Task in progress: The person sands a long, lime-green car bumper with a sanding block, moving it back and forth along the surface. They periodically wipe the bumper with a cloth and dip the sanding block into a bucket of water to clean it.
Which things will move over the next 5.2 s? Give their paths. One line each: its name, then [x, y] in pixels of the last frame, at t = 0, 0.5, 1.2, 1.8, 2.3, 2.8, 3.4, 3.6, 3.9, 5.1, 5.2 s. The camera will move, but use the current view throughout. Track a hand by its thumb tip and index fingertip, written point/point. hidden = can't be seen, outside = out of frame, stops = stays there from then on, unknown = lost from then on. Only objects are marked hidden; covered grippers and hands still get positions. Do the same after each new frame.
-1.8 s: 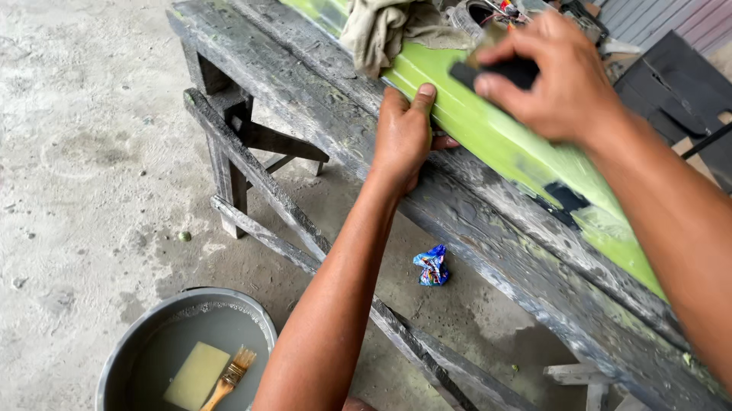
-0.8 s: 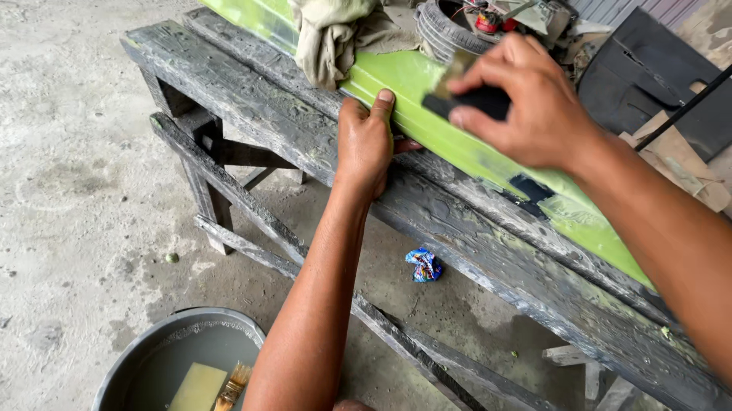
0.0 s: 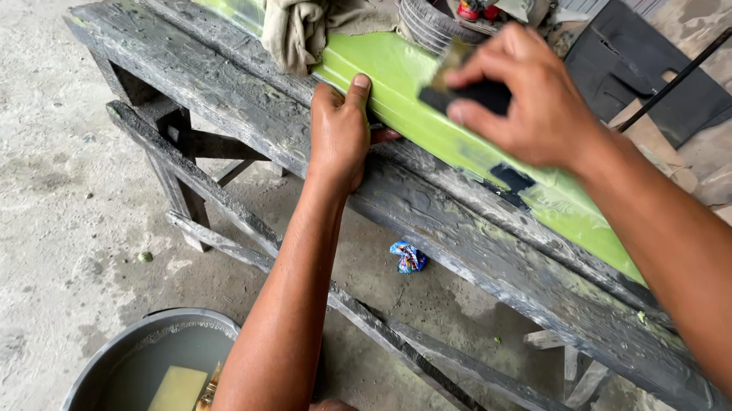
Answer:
black sanding block wrapped in sandpaper: [467, 91] [512, 142] [500, 86] [536, 146] [488, 80] [492, 73] [592, 182] [546, 93] [594, 165] [668, 215] [636, 154]
left hand: [363, 82]/[365, 82] [361, 80]/[358, 84] [366, 77]/[363, 85] [364, 75]/[359, 89] [365, 79]/[364, 86] [361, 80]/[360, 90] [353, 77]/[346, 106] [356, 79]/[349, 107] [355, 78]/[348, 106] stops
right hand: [457, 116]/[455, 86] [498, 176]/[495, 142] [485, 112]/[485, 81] [524, 178]/[523, 141] [472, 103]/[476, 75] [475, 98]/[478, 71] [571, 215]/[569, 180] [530, 131]/[532, 105] [569, 194]/[568, 162] [644, 250]/[647, 213] [608, 176]/[610, 148]

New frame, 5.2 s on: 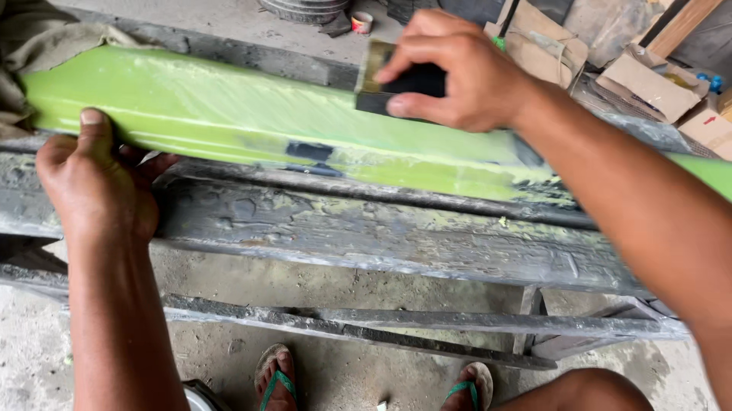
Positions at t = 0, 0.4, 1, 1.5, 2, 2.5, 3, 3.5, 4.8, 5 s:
black sanding block wrapped in sandpaper: [406, 81] [388, 80] [375, 98] [369, 127] [324, 111] [250, 73] [170, 23] [370, 40] [515, 317] [531, 318]
beige cloth rag: [25, 51] [25, 51] [25, 51] [25, 51] [25, 51] [25, 51] [25, 51] [25, 51] [495, 106] [230, 0]
left hand: [92, 115]/[99, 141] [94, 118]/[105, 150] [95, 120]/[106, 151] [93, 118]/[109, 140] [95, 109]/[114, 123] [99, 110]/[119, 129] [102, 110]/[121, 116] [98, 134]/[79, 152] [512, 104]/[494, 88] outside
right hand: [391, 113]/[384, 84] [379, 113]/[368, 86] [367, 134]/[355, 108] [370, 168]/[350, 131] [323, 147]/[305, 112] [247, 108]/[234, 74] [167, 56]/[158, 30] outside [547, 302]/[488, 307] [567, 306]/[515, 299]

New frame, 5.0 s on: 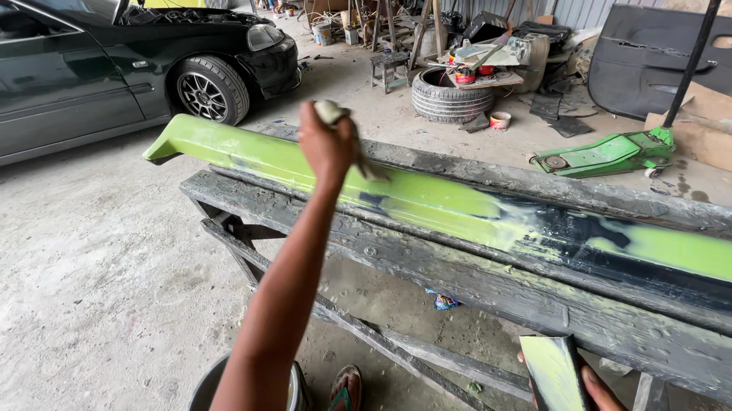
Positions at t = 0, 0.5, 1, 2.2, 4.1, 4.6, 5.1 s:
black sanding block wrapped in sandpaper: [554, 374] [558, 383] [565, 380] outside hidden hidden [277, 341]
beige cloth rag: [341, 128] [272, 162] stops
left hand: [341, 120]/[328, 119] [351, 145]/[300, 119] [424, 183]/[365, 166] [400, 310]/[388, 275] unknown
right hand: [590, 370]/[544, 355] [593, 371]/[553, 352] [598, 371]/[561, 345] [523, 381]/[480, 381] unknown

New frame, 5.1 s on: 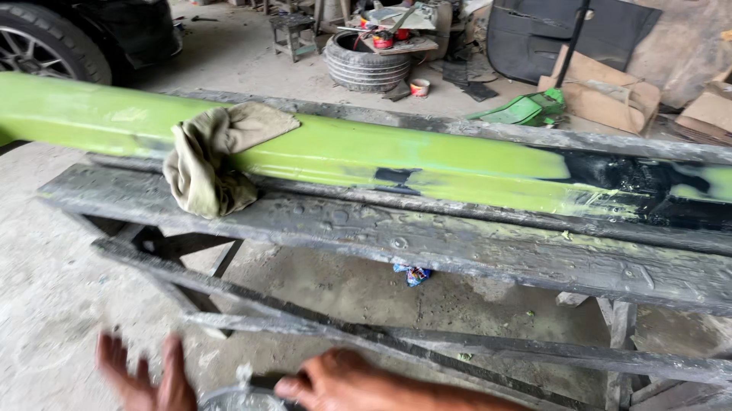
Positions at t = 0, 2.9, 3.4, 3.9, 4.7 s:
black sanding block wrapped in sandpaper: [288, 400] hidden hidden [549, 362] [622, 202]
beige cloth rag: [215, 154] [212, 102] [253, 106] [238, 123] [238, 123]
left hand: [173, 346]/[105, 343] [247, 142]/[170, 105] [243, 145]/[236, 78] [438, 159]/[360, 128] [398, 170]/[339, 208]

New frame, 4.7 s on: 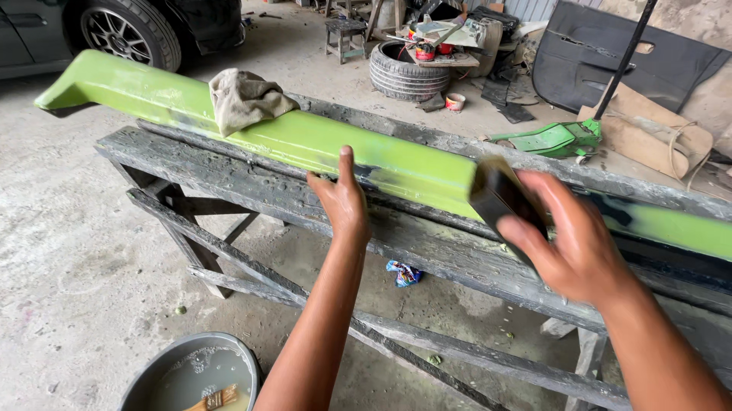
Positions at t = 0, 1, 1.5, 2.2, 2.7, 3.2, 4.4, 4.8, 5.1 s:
black sanding block wrapped in sandpaper: [508, 208] [328, 63] [399, 150] [415, 155] [417, 123] [437, 162] [426, 128] [422, 135] [409, 125]
left hand: [344, 156]/[307, 184] [341, 163]/[337, 177] [304, 145]/[321, 143] [334, 150]/[327, 167] [336, 154]/[325, 179] [331, 153]/[319, 179] [335, 155]/[326, 179] [337, 160]/[325, 188] [339, 155]/[329, 178]
right hand: [508, 231]/[510, 192] [328, 64]/[364, 85] [387, 174]/[401, 136] [405, 178]/[414, 136] [406, 140]/[420, 110] [426, 186]/[437, 146] [413, 143]/[432, 116] [406, 153]/[425, 125] [397, 140]/[414, 116]

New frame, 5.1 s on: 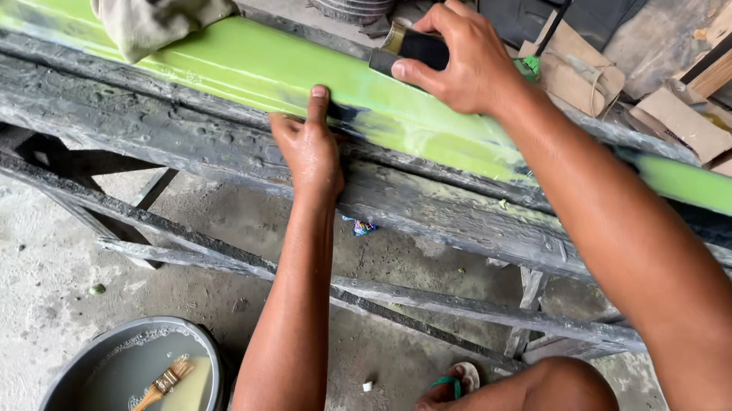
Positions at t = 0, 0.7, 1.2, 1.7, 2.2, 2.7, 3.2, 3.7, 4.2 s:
black sanding block wrapped in sandpaper: [414, 51] [393, 54] [433, 123] [437, 77] [427, 79] [410, 106] [365, 71] [346, 55] [396, 114]
left hand: [317, 94]/[303, 126] [314, 93]/[303, 123] [314, 94]/[301, 131] [320, 99]/[305, 133] [289, 97]/[274, 123] [282, 89]/[268, 118] [288, 86]/[281, 93] [287, 85]/[278, 101] [285, 87]/[279, 104]
right hand: [399, 73]/[419, 39] [379, 76]/[402, 36] [417, 157]/[440, 100] [421, 102]/[445, 67] [412, 108]/[437, 63] [399, 143]/[417, 84] [353, 99]/[378, 56] [335, 84]/[357, 37] [386, 151]/[397, 91]

